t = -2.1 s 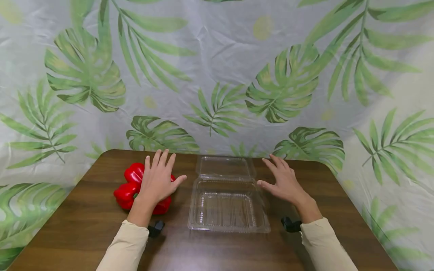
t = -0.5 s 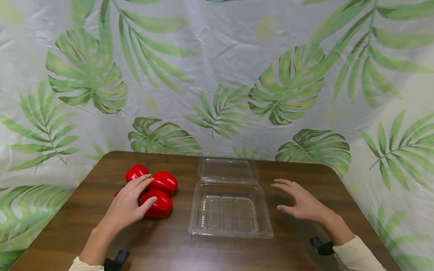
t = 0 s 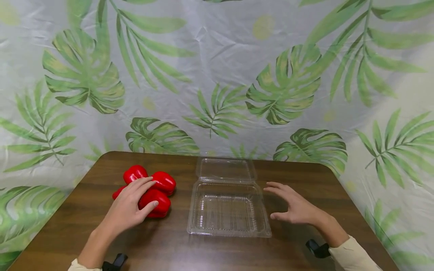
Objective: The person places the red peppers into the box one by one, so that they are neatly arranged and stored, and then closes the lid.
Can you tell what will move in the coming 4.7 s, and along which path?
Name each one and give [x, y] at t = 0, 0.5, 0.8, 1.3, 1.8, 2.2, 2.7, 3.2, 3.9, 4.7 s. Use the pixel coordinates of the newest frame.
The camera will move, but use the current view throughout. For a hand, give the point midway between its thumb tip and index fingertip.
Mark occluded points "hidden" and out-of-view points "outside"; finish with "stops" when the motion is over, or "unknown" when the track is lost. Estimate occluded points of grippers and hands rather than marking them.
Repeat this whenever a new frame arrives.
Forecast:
left hand: [160, 191] [161, 194] [161, 196] [161, 198] [163, 201] [161, 203] [164, 202] [166, 202] stops
right hand: [269, 200] [264, 207] stops

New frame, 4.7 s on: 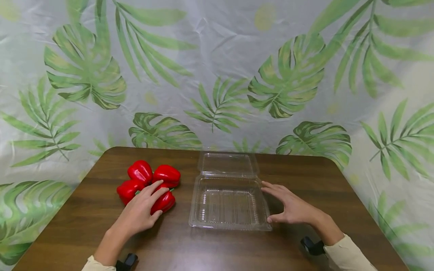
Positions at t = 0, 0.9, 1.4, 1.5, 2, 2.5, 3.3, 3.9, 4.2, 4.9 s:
red bell pepper: [162, 201] [162, 200] [162, 201] [162, 201] [162, 201] [160, 200] [164, 192] [177, 188] [181, 186] [200, 184]
left hand: [169, 199] [169, 199] [170, 199] [170, 199] [170, 199] [168, 198] [171, 190] [185, 187] [190, 186] [209, 184]

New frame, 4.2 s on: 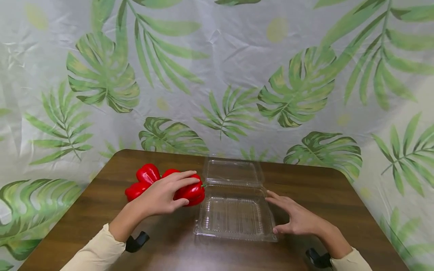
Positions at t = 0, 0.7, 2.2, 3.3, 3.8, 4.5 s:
red bell pepper: [189, 190] [207, 189] [223, 199] [232, 202] [235, 201] [241, 201]
left hand: [198, 190] [216, 190] [232, 199] [238, 201] [240, 201] [246, 202]

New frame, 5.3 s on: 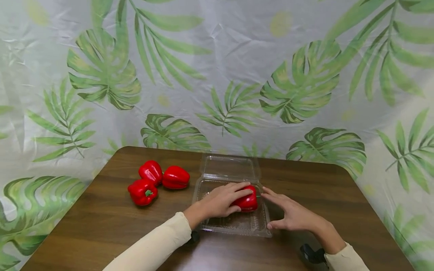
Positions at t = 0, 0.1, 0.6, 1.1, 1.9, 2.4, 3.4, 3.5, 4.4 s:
left hand: [250, 200] [250, 200] [246, 194] [209, 173] [147, 180] [146, 191] [149, 194] [149, 194] [147, 196]

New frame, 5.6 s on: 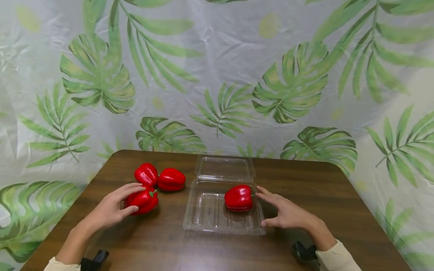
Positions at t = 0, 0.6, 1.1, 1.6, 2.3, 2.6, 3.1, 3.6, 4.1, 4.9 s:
red bell pepper: [142, 199] [156, 198] [170, 199] [190, 198] [214, 201] [219, 204] [226, 207] [233, 211] stops
left hand: [147, 198] [160, 198] [176, 200] [194, 199] [221, 201] [225, 203] [232, 206] [238, 209] stops

